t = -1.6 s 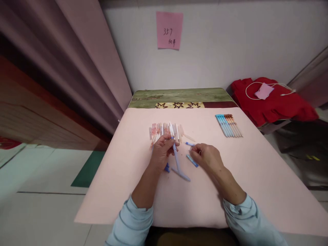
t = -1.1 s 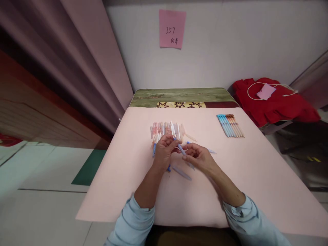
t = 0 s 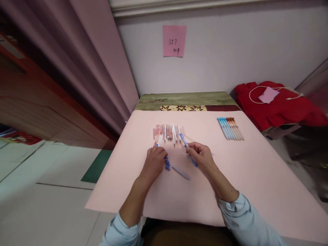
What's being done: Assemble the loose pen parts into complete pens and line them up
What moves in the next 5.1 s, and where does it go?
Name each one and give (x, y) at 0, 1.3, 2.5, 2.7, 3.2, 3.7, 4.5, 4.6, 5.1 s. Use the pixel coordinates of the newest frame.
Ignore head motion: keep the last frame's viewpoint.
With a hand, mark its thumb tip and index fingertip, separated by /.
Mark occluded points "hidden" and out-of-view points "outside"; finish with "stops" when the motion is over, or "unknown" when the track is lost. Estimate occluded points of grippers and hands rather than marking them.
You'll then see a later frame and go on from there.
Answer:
blue pen: (186, 146) (183, 143) (182, 144) (182, 144) (216, 122) (215, 121) (220, 124) stops
small blue pen end cap: (166, 157) (172, 134) (174, 136) (175, 136) (213, 113) (214, 116) (216, 115) stops
left hand: (164, 159)/(169, 158) (175, 137)/(172, 132) (173, 134)/(172, 131) (174, 134)/(172, 133) (163, 129)/(163, 130) (163, 130)/(163, 131) (161, 130)/(161, 131) (159, 130)/(159, 131) (144, 145)/(144, 145)
right hand: (186, 148)/(186, 148) (187, 147)/(186, 147) (184, 150)/(185, 147) (184, 149)/(186, 148) (218, 128)/(218, 130) (220, 126)/(220, 127) (225, 131)/(224, 134) (221, 139)/(220, 142) (220, 149)/(219, 150)

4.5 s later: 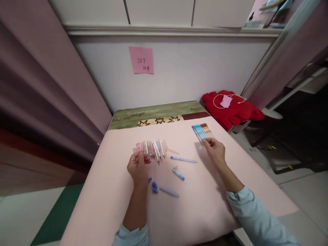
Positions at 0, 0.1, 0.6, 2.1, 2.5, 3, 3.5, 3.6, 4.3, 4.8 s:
short blue upper pen barrel: hidden hidden (141, 172) (141, 172) (140, 175) (130, 176) (139, 175) (138, 177) (142, 180) (144, 178)
left hand: (142, 153)/(143, 153) (141, 153)/(141, 153) (125, 176)/(125, 175) (139, 179)/(133, 174) (138, 180)/(132, 175) (127, 181)/(123, 179) (136, 179)/(130, 176) (135, 183)/(129, 179) (138, 186)/(138, 182) (147, 184)/(148, 179)
right hand: (203, 140)/(203, 143) (201, 149)/(201, 151) (202, 158)/(201, 158) (201, 159)/(201, 159) (201, 159)/(200, 159) (201, 159)/(200, 159) (201, 159)/(201, 159) (201, 159)/(201, 159) (190, 163)/(190, 161) (192, 164)/(191, 162)

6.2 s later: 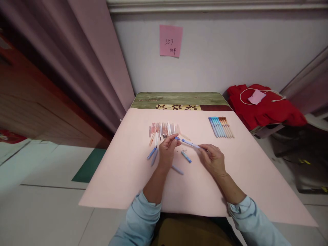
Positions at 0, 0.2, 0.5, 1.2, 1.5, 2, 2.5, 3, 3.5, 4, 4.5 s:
blue pen: (193, 146) (192, 145) (190, 146) (189, 148) (188, 147) (209, 124) (208, 122) (208, 123) (211, 127) stops
small blue pen end cap: (178, 138) (178, 139) (178, 140) (179, 142) (179, 141) (205, 115) (206, 116) (207, 116) stops
left hand: (177, 139)/(178, 135) (178, 140)/(178, 135) (178, 140)/(176, 135) (177, 139)/(174, 139) (175, 138)/(175, 139) (176, 139)/(176, 140) (178, 140)/(178, 142) (178, 140)/(179, 143) (172, 138)/(173, 139) (146, 141)/(145, 140) (148, 156)/(149, 155)
right hand: (201, 149)/(199, 147) (201, 149)/(199, 147) (199, 150)/(198, 148) (196, 152)/(195, 150) (197, 152)/(196, 150) (213, 134)/(213, 135) (213, 129)/(213, 131) (212, 129)/(212, 130) (201, 137)/(201, 140) (191, 149)/(190, 151) (194, 149)/(193, 150)

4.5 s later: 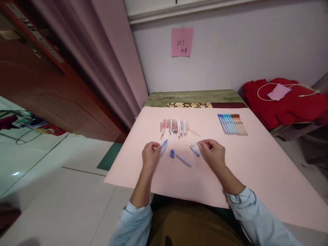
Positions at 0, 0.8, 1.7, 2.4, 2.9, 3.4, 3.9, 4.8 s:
short blue upper pen barrel: (163, 144) (161, 143) (180, 140) (181, 143) stops
left hand: (159, 147)/(159, 146) (159, 147)/(156, 142) (175, 143)/(175, 138) (182, 143)/(182, 141) (176, 142)/(176, 139) (161, 145)/(161, 143) (158, 146)/(156, 141) (158, 145)/(157, 141)
right hand: (202, 142)/(201, 144) (202, 143)/(200, 145) (197, 144)/(195, 144) (198, 142)/(197, 144) (204, 141)/(202, 143) (201, 143)/(199, 144) (194, 134)/(194, 135) (199, 134)/(194, 133)

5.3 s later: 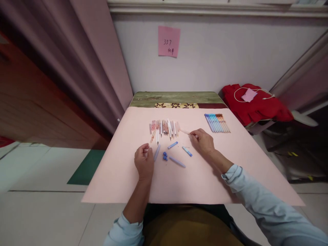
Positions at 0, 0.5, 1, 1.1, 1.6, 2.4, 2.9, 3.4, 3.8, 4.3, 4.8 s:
short blue upper pen barrel: (173, 145) (173, 145) (173, 145) (173, 145) (173, 145) (173, 145) (173, 145) (175, 144) (182, 139) (193, 150) (195, 147)
left hand: (150, 149)/(148, 145) (150, 149)/(148, 145) (150, 149)/(148, 145) (150, 149)/(148, 145) (151, 149)/(149, 146) (151, 149)/(149, 146) (164, 147)/(163, 146) (173, 145)/(174, 147) (185, 141)/(182, 142) (197, 152)/(194, 151) (196, 147)/(197, 146)
right hand: (193, 135)/(191, 135) (189, 133)/(189, 134) (189, 133)/(189, 134) (189, 132)/(189, 134) (190, 139)/(190, 140) (194, 140)/(193, 142) (194, 140)/(193, 143) (194, 139)/(193, 143) (194, 139)/(192, 139) (194, 140)/(191, 144) (195, 138)/(195, 146)

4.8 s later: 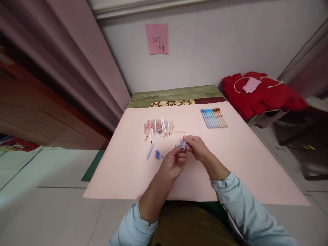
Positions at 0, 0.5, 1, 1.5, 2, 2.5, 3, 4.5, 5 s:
short blue upper pen barrel: (184, 146) (185, 145) (188, 144) (184, 143) (172, 135) (176, 138) (174, 141) (175, 142) (165, 136)
left hand: (184, 145)/(185, 144) (184, 144)/(185, 143) (186, 143)/(186, 143) (183, 143)/(184, 142) (176, 137)/(174, 138) (179, 140)/(172, 132) (175, 139)/(171, 138) (177, 140)/(174, 141) (164, 136)/(163, 136)
right hand: (184, 137)/(185, 145) (184, 137)/(186, 146) (184, 136)/(186, 147) (184, 137)/(183, 144) (183, 136)/(178, 145) (180, 141)/(181, 148) (180, 140)/(183, 141) (179, 142)/(181, 143) (186, 138)/(186, 138)

